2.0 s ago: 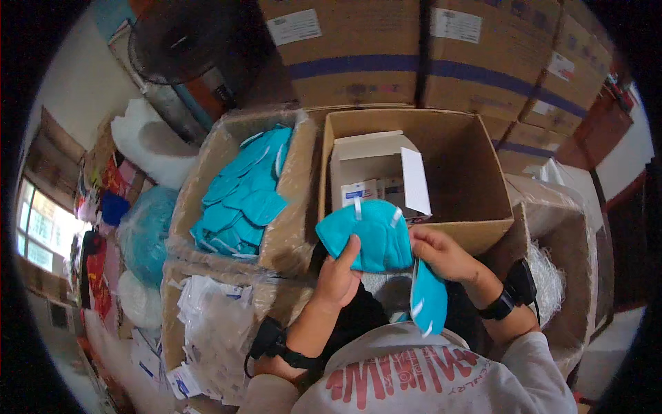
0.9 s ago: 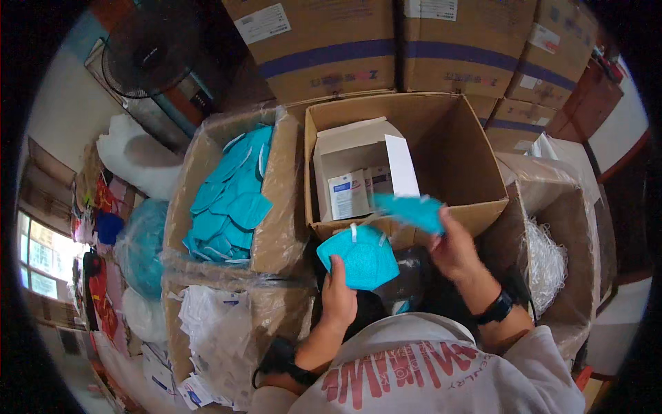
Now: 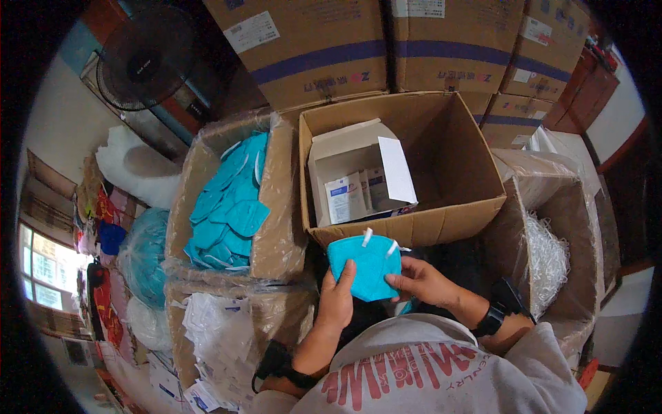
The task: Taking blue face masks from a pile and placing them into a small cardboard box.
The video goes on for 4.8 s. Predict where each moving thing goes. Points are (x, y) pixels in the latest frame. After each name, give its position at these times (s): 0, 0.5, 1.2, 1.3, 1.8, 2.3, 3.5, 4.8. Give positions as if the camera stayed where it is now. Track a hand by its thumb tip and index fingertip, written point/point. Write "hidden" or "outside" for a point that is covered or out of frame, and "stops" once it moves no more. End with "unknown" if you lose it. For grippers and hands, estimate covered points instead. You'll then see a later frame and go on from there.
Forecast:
stack of teal face masks: (364, 267) (359, 266) (351, 273) (328, 264) (278, 266) (337, 309) (383, 355) (356, 336)
left hand: (348, 261)/(356, 255) (354, 252)/(350, 238) (350, 215)/(343, 222) (315, 206)/(314, 216) (282, 210)/(276, 211) (322, 266)/(344, 264) (394, 359)/(400, 357) (381, 317)/(378, 316)
right hand: (389, 277)/(386, 275) (379, 256)/(382, 255) (362, 263)/(367, 261) (372, 261)/(372, 262) (398, 234)/(395, 244) (382, 286)/(377, 283) (468, 325)/(477, 331) (389, 307)/(390, 307)

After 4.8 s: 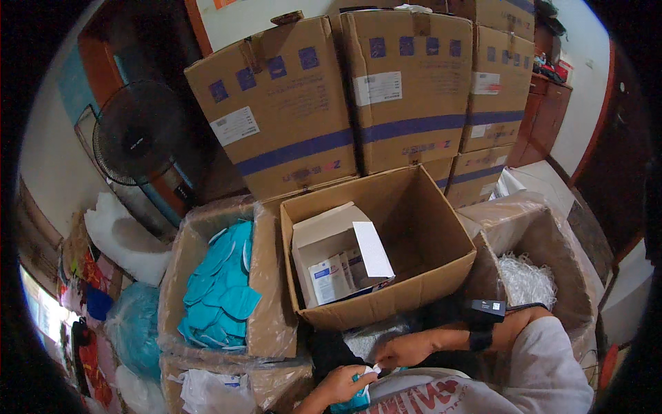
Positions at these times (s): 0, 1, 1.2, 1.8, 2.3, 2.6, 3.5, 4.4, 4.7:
stack of teal face masks: (355, 397) hidden hidden (313, 325) (304, 314) (286, 306) (339, 363) (342, 389) (294, 369)
left hand: (375, 378)/(372, 378) (389, 396)/(387, 400) (389, 398)/(388, 402) (268, 278)/(283, 288) (266, 262)/(279, 275) (242, 257)/(254, 266) (353, 331)/(351, 322) (354, 377)/(348, 370) (307, 351)/(301, 339)
right hand: (381, 368)/(382, 368) (461, 348)/(473, 349) (465, 341)/(474, 344) (409, 268)/(411, 284) (345, 301)/(335, 320) (349, 320)/(336, 344) (342, 323)/(345, 318) (407, 374)/(414, 373) (439, 309)/(437, 320)

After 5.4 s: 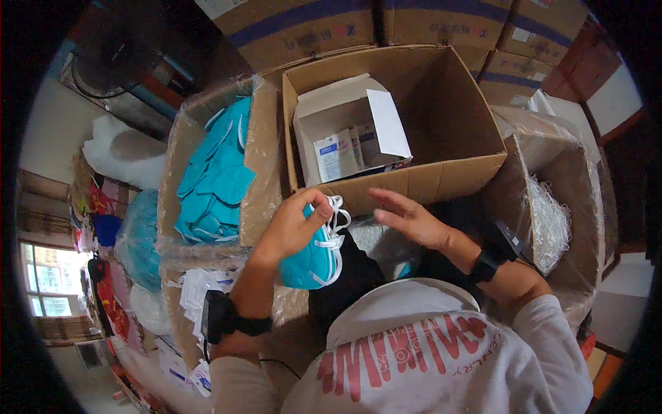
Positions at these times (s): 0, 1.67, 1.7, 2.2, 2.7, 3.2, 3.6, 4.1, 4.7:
stack of teal face masks: (310, 259) (297, 204) (301, 204) (308, 199) (333, 161) (267, 193) (203, 169) hidden hidden
bunch of white elastic straps: hidden hidden hidden (332, 192) (274, 237) hidden hidden hidden hidden
left hand: (333, 210)/(323, 210) (242, 156)/(268, 164) (246, 156)/(273, 163) (253, 165)/(280, 169) (280, 128)/(291, 138) (221, 183)/(246, 179) (162, 177)/(169, 181) (267, 196)/(274, 192) (273, 217)/(286, 215)
right hand: (379, 218)/(372, 192) (353, 127)/(334, 153) (353, 126)/(334, 151) (343, 200)/(343, 197) (284, 257)/(301, 256) (571, 169)/(570, 172) (476, 146)/(477, 145) (354, 160)/(364, 151) (348, 169)/(357, 166)

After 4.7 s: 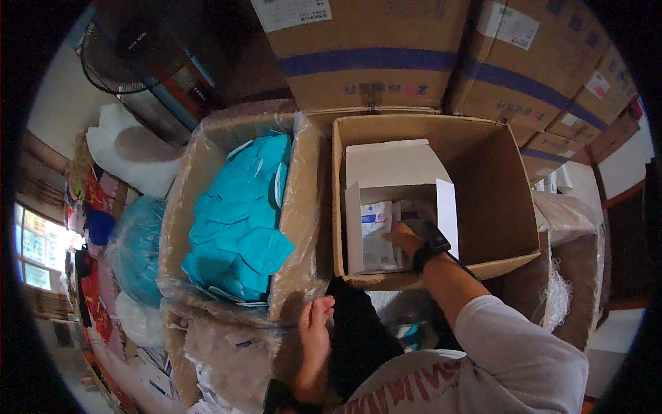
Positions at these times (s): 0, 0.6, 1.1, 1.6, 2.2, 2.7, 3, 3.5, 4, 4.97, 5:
bunch of white plastic mask pouches: (376, 235) (376, 232) (385, 226) (376, 225) (381, 230) (440, 306) (447, 339) (404, 339) (435, 397) (364, 377) (365, 377)
left hand: (315, 302)/(327, 300) (318, 315)/(329, 313) (319, 314)/(330, 313) (319, 329)/(331, 328) (325, 319)/(336, 319) (397, 288)/(391, 261) (413, 304)/(412, 287) (348, 306)/(357, 284) (406, 357)/(412, 337) (324, 294)/(324, 285) (318, 293)/(319, 285)
right hand: (381, 237)/(389, 232) (379, 228)/(389, 216) (397, 222)/(402, 218) (388, 228)/(392, 229) (391, 231)/(397, 227) (459, 284)/(445, 273) (490, 295)/(493, 258) (443, 325)/(421, 323) (443, 333)/(445, 324) (433, 397)/(439, 384) (435, 395)/(441, 380)

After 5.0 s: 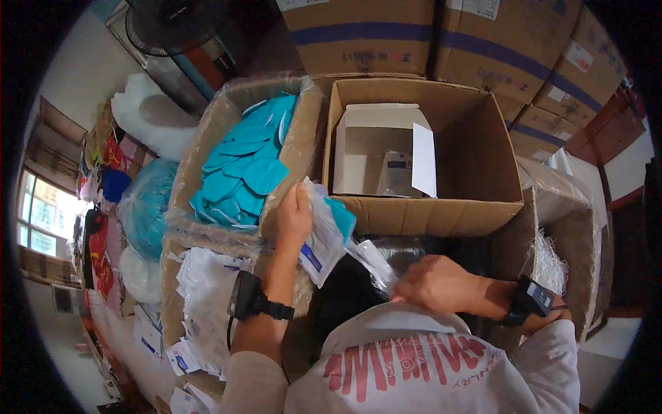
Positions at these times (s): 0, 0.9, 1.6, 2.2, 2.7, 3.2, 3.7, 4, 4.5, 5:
bunch of white plastic mask pouches: (322, 238) (331, 239) (227, 282) hidden hidden hidden hidden hidden hidden hidden
stack of teal face masks: (340, 218) (402, 147) (430, 163) (392, 212) (409, 230) (391, 222) (385, 257) (366, 241) (309, 236) (286, 239)
left hand: (301, 188)/(304, 188) (287, 209)/(294, 210) (267, 306)/(269, 304) (345, 232)/(336, 211) (388, 222)/(385, 215) (364, 216)/(358, 198) (414, 202)/(408, 194) (383, 181)/(377, 186) (308, 173)/(309, 186) (292, 185)/(292, 188)
right hand: (401, 304)/(409, 291) (448, 158)/(439, 151) (471, 157)/(457, 151) (428, 207)/(427, 200) (431, 216)/(441, 217) (423, 209)/(413, 204) (396, 231)/(391, 225) (397, 255)/(387, 257) (426, 222)/(417, 235) (411, 248)/(415, 258)

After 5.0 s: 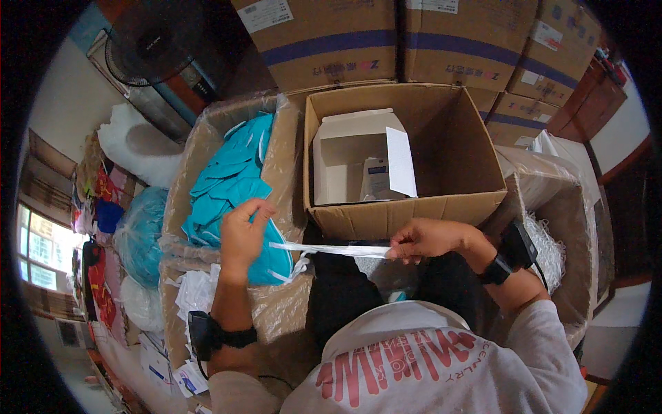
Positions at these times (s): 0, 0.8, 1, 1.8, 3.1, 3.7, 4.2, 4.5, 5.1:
stack of teal face masks: (269, 257) (330, 312) (330, 345) (273, 282) (257, 214) (248, 208) (232, 224) (328, 292) (330, 302)
left hand: (269, 205)/(270, 208) (363, 284)/(358, 286) (374, 328)/(366, 330) (251, 229)/(259, 239) (220, 145)/(228, 158) (199, 147)/(213, 148) (221, 175)/(221, 178) (349, 265)/(343, 229) (351, 268)/(348, 259)
right hand: (392, 252)/(398, 261) (368, 290)/(371, 286) (402, 323)/(403, 319) (461, 218)/(459, 234) (337, 253)/(324, 231) (336, 256)/(333, 270) (347, 269)/(347, 276) (339, 254)/(343, 251) (338, 251)/(343, 256)

